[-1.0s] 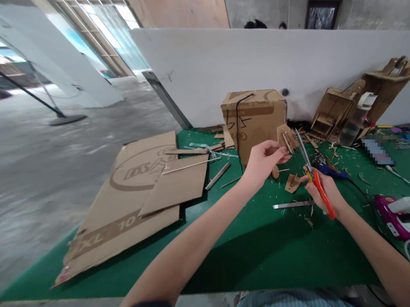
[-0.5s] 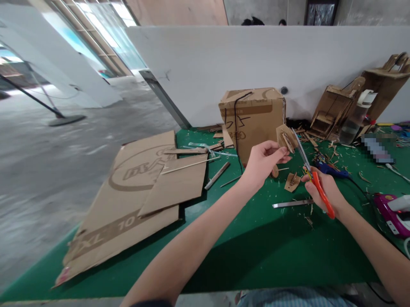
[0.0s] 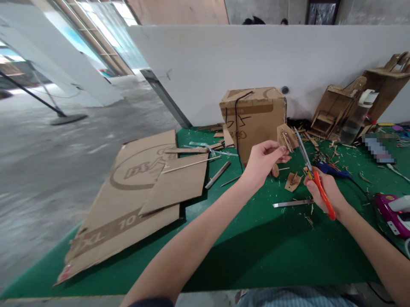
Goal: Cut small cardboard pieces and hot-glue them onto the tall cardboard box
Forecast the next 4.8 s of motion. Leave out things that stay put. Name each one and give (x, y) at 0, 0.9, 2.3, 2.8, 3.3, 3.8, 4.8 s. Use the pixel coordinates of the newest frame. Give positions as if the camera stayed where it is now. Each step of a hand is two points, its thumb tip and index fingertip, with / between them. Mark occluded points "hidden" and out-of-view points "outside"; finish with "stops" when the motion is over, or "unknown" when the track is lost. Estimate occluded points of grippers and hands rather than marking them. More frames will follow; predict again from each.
scissors with red and yellow handles: (313, 175) (312, 176) (314, 176) (314, 175) (318, 169) (320, 166) (324, 162)
small cardboard piece with ridge: (288, 138) (287, 137) (289, 140) (289, 139) (291, 152) (291, 177) (289, 181)
left hand: (289, 147)/(285, 152) (290, 146)/(284, 152) (290, 149)/(289, 155) (289, 148)/(287, 153) (289, 156)/(288, 148) (285, 177)/(291, 174) (272, 144)/(279, 141)
right hand: (304, 180)/(305, 188) (302, 182)/(302, 182) (305, 177)/(307, 184) (307, 176)/(309, 183) (310, 171)/(315, 177) (313, 167)/(320, 172) (315, 165)/(322, 170)

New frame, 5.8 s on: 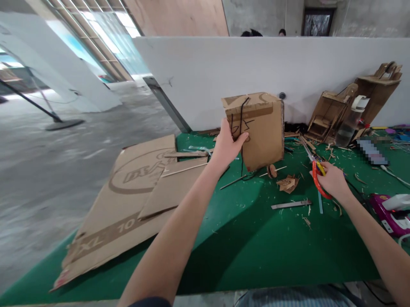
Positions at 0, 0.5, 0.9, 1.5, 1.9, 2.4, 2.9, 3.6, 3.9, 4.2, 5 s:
small cardboard piece with ridge: (287, 182) (287, 182) (287, 182) (287, 182) (287, 182) (287, 182) (287, 182) (287, 169) (275, 140) (246, 114) (268, 123)
black cord: (234, 132) (230, 134) (250, 132) (239, 126) (258, 128) (251, 133) (246, 130) stops
right hand: (313, 173)/(316, 166) (317, 177)/(319, 164) (317, 177)/(319, 164) (314, 180)/(314, 161) (314, 180)/(313, 166) (315, 181)/(316, 171) (315, 181)/(315, 170) (314, 178)/(312, 166) (308, 183)/(299, 177) (310, 180)/(313, 179) (321, 176)/(316, 173)

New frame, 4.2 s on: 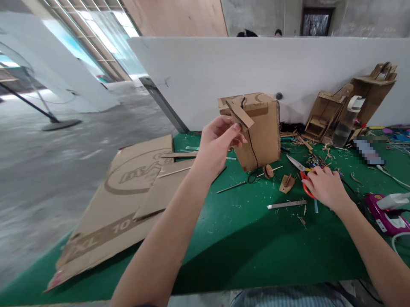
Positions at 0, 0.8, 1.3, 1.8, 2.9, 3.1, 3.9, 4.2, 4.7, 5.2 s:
scissors with red and yellow handles: (304, 171) (303, 168) (296, 152) (279, 152) (281, 156) stops
small cardboard piece with ridge: (239, 115) (261, 123) (258, 124) (269, 134) (278, 164) (275, 150) (275, 152) (276, 151) (280, 155) (280, 158)
blue hot glue gun: hidden hidden (320, 172) (320, 172) (313, 171) (313, 159) (329, 155) (325, 159) (314, 166) (312, 166)
left hand: (241, 123)/(234, 126) (258, 132)/(253, 132) (255, 132)/(250, 132) (263, 140)/(258, 140) (269, 168)/(269, 167) (268, 156)/(267, 153) (269, 157)/(268, 154) (268, 155)/(268, 153) (269, 157)/(273, 155) (269, 157)/(274, 155)
right hand: (305, 180)/(309, 179) (316, 176)/(311, 173) (311, 162)/(310, 162) (291, 159)/(291, 159) (325, 171)/(323, 164) (317, 167)/(320, 155) (323, 156)/(325, 158) (319, 156)/(319, 161) (309, 168)/(307, 176) (305, 171)/(308, 178)

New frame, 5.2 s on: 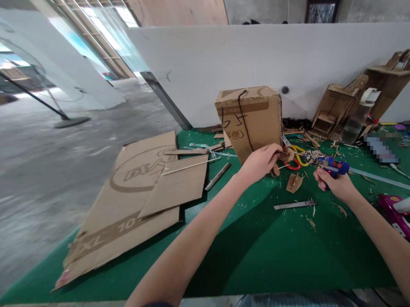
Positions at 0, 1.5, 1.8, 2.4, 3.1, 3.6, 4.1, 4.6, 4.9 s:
small cardboard piece with ridge: (288, 155) (286, 155) (286, 155) (289, 159) (296, 158) (294, 155) (294, 155) (291, 152) (291, 153)
blue hot glue gun: (333, 166) (332, 169) (332, 169) (336, 169) (335, 172) (331, 173) stops
left hand: (277, 155)/(281, 153) (276, 154)/(280, 153) (276, 155)/(280, 153) (281, 160)/(284, 158) (293, 164)/(289, 164) (291, 161)/(288, 161) (289, 160)/(287, 160) (285, 159)/(283, 158) (284, 159)/(284, 158)
right hand: (315, 170)/(318, 177) (314, 174)/(318, 181) (314, 175)/(319, 182) (316, 174)/(319, 181) (313, 173)/(320, 176) (311, 176)/(322, 179) stops

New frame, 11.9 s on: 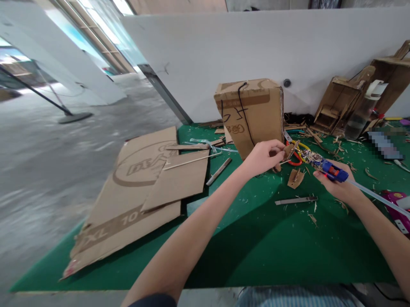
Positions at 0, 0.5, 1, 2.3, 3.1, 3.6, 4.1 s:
left hand: (285, 155)/(286, 155) (283, 154)/(286, 155) (284, 154)/(286, 155) (283, 155)/(286, 155) (282, 154)/(286, 154) (282, 154)/(285, 153) (278, 149)/(284, 148)

